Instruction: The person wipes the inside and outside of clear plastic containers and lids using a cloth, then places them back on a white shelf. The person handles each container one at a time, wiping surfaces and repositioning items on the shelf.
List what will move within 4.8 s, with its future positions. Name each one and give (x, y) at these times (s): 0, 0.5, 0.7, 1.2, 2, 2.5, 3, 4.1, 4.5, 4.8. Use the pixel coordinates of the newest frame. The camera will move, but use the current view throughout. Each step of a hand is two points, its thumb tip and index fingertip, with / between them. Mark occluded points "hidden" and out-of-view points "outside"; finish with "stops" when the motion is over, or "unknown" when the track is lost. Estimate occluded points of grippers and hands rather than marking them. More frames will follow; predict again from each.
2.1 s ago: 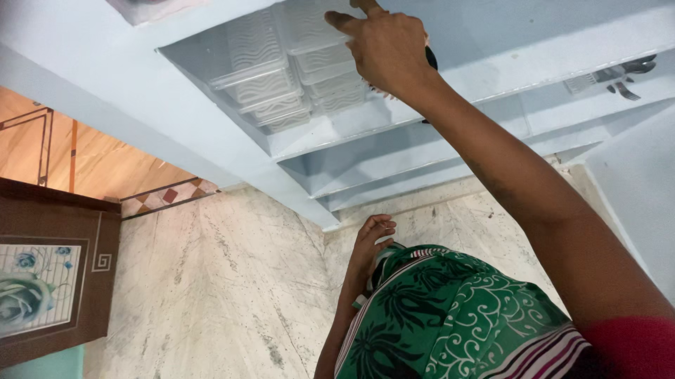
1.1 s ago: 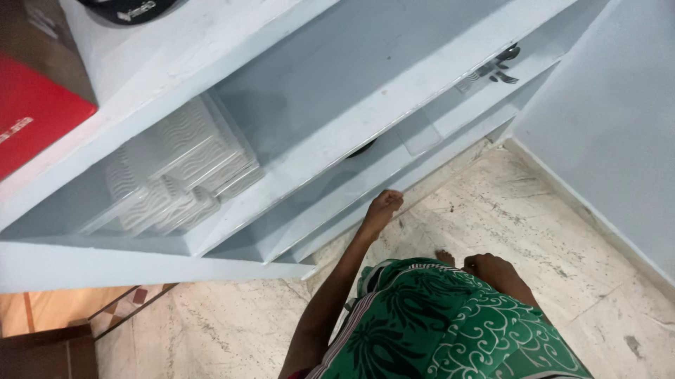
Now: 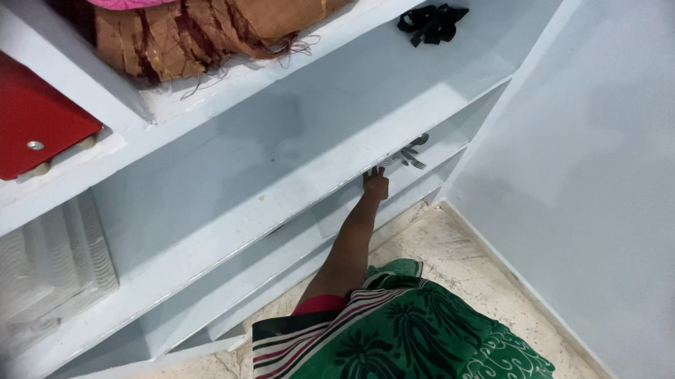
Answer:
red patterned cloth: hidden hidden hidden hidden hidden (469, 242) (279, 331) outside (273, 362) outside
long clear plastic container: hidden hidden hidden hidden (387, 172) (384, 224) (313, 318) outside outside outside
left hand: (384, 190)/(386, 182) (350, 144)/(343, 131) (361, 161)/(356, 143) (391, 170)/(392, 167) (355, 174)/(350, 172) (349, 230)/(348, 248) (266, 360)/(274, 373) outside outside outside
right hand: (457, 313)/(457, 309) (463, 311)/(464, 310) (465, 310)/(465, 310) (467, 306)/(469, 309) (470, 298)/(472, 307) (471, 217)/(467, 220) (295, 340)/(290, 338) outside (244, 351)/(233, 349) (250, 363)/outside

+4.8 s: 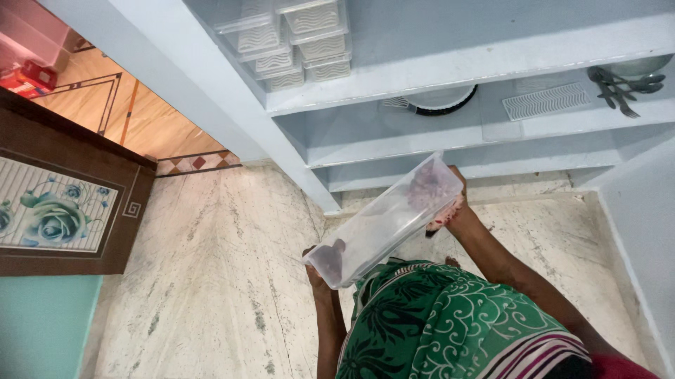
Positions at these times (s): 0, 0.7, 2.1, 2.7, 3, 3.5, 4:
red patterned cloth: (437, 205) (387, 214) (394, 220) (419, 225) (442, 235) (450, 230) (474, 129)
long clear plastic container: (384, 220) (393, 234) (387, 210) (396, 221) (384, 242) (413, 172) (472, 180)
left hand: (329, 266)/(329, 248) (369, 226)/(369, 238) (309, 227)/(325, 211) (328, 225)/(342, 215) (306, 218)/(320, 219) (419, 204)/(397, 169) (431, 186)/(467, 168)
right hand: (442, 165)/(431, 170) (393, 208)/(389, 207) (339, 232)/(338, 225) (359, 217)/(356, 204) (423, 240)/(434, 236) (433, 230)/(442, 222) (486, 127)/(492, 112)

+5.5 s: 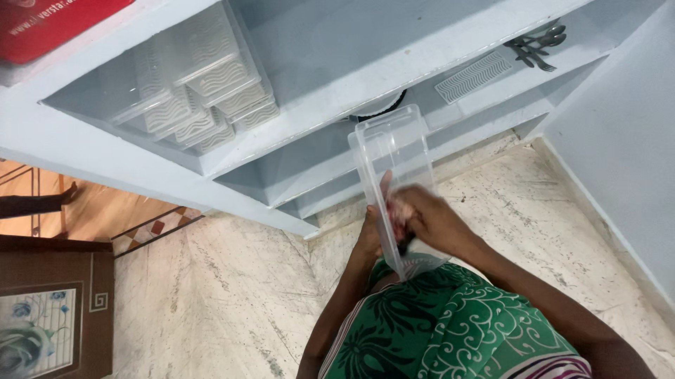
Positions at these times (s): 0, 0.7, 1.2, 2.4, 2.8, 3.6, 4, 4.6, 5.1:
red patterned cloth: (399, 219) (399, 218) (471, 207) (412, 204) (478, 145) (356, 262) (327, 281) (337, 250) (318, 265)
long clear plastic container: (399, 189) (366, 173) (423, 222) (426, 205) (421, 209) (360, 277) (346, 276) (324, 281) (325, 267)
left hand: (368, 205)/(399, 179) (366, 199)/(355, 176) (380, 227)/(363, 222) (365, 245)/(388, 251) (338, 242)/(351, 261) (344, 267)/(348, 261) (298, 290)/(322, 290) (264, 295)/(290, 306) (265, 292)/(287, 305)
right hand: (407, 219)/(391, 200) (410, 231)/(397, 209) (469, 223)/(466, 217) (428, 209)/(412, 202) (481, 156)/(463, 133) (357, 267)/(353, 259) (336, 295)/(318, 295) (339, 258)/(331, 248) (325, 270)/(304, 261)

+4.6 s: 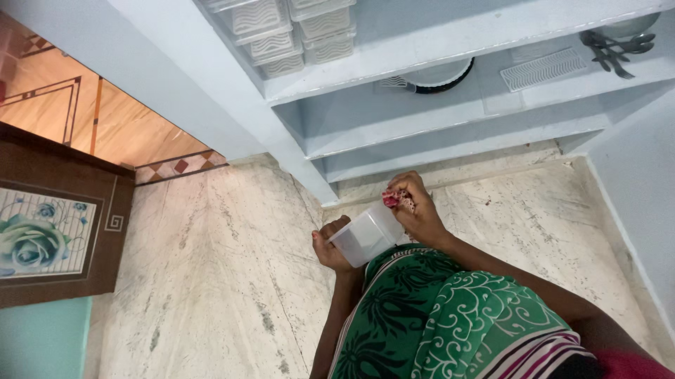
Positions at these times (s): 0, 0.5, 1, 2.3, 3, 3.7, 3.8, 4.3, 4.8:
red patterned cloth: (398, 199) (380, 207) (415, 186) (335, 188) (364, 181) (394, 244) (408, 241) (448, 221) (469, 105)
long clear plastic container: (374, 228) (377, 217) (365, 222) (370, 201) (387, 196) (323, 208) (329, 207) (399, 179) (440, 27)
left hand: (314, 230)/(335, 246) (313, 228)/(331, 246) (279, 232)/(304, 230) (325, 208)/(352, 177) (348, 200)/(370, 178) (286, 219)/(301, 196) (293, 213)/(309, 192) (357, 178)/(366, 173) (377, 162)/(383, 158)
right hand: (397, 208)/(393, 195) (385, 215)/(368, 200) (419, 196)/(406, 179) (361, 191)/(352, 177) (368, 192)/(347, 166) (402, 240)/(380, 218) (403, 247)/(385, 218) (447, 212)/(441, 206) (470, 78)/(465, 76)

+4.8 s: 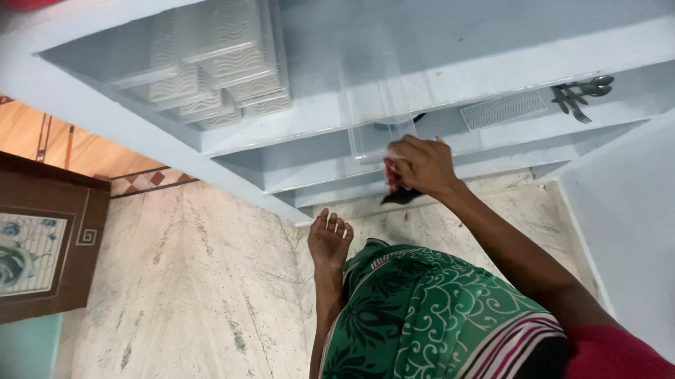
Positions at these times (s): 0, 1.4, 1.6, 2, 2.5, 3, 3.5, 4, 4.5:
red patterned cloth: (397, 181) (473, 155) (487, 141) (529, 160) (383, 224) (287, 217) (290, 306) (244, 269) (317, 297)
long clear plastic container: (374, 97) (376, 79) stops
white wavy slotted insert tray: (503, 109) (503, 109) (522, 112) (519, 135) (351, 236) (289, 263) (259, 270) (272, 267) (249, 257)
left hand: (319, 218)/(326, 213) (316, 227)/(319, 223) (316, 227)/(319, 223) (330, 218)/(332, 215) (327, 260)/(347, 219) (258, 271)/(290, 233) (230, 282)/(257, 241) (232, 277)/(269, 235) (198, 288)/(205, 251)
right hand: (397, 154)/(392, 152) (466, 133)/(473, 128) (490, 132)/(505, 128) (545, 141)/(550, 140) (375, 185)/(376, 185) (280, 210)/(274, 194) (292, 317)/(277, 308) (252, 279)/(236, 274) (296, 294)/(295, 283)

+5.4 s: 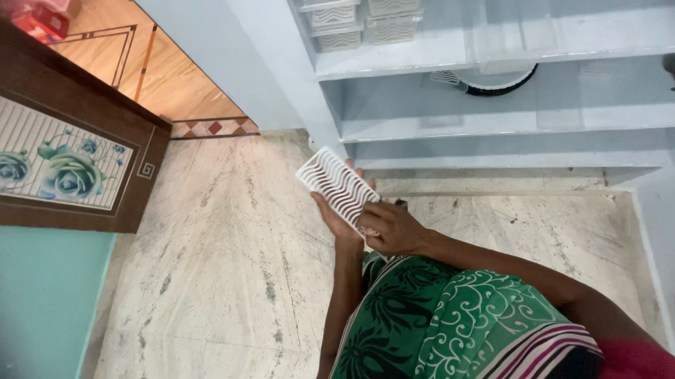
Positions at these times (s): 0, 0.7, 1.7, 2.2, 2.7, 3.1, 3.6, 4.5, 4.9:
red patterned cloth: (377, 227) (587, 99) (516, 43) (551, 59) (580, 41) (555, 163) (537, 184) (573, 146) (538, 198)
white wavy slotted insert tray: (345, 196) (495, 73) outside (503, 2) stops
clear plastic lid: (559, 99) (559, 99) (559, 99) (559, 99) (559, 99) (559, 99) (559, 99) (552, 106) (559, 116)
left hand: (308, 191)/(330, 158) (389, 141)/(409, 124) (415, 116)/(423, 114) (413, 104)/(421, 103) (415, 109)/(421, 109) (424, 112)/(429, 112) (447, 110)/(453, 112) (409, 162)/(414, 158) (427, 154)/(431, 153)
right hand: (368, 235)/(363, 226) (524, 118)/(537, 107) (499, 61)/(503, 26) (515, 42)/(510, 40) (557, 9)/(548, 13) (521, 144)/(530, 153) (525, 151)/(519, 138) (531, 134)/(530, 131) (537, 163)/(541, 155)

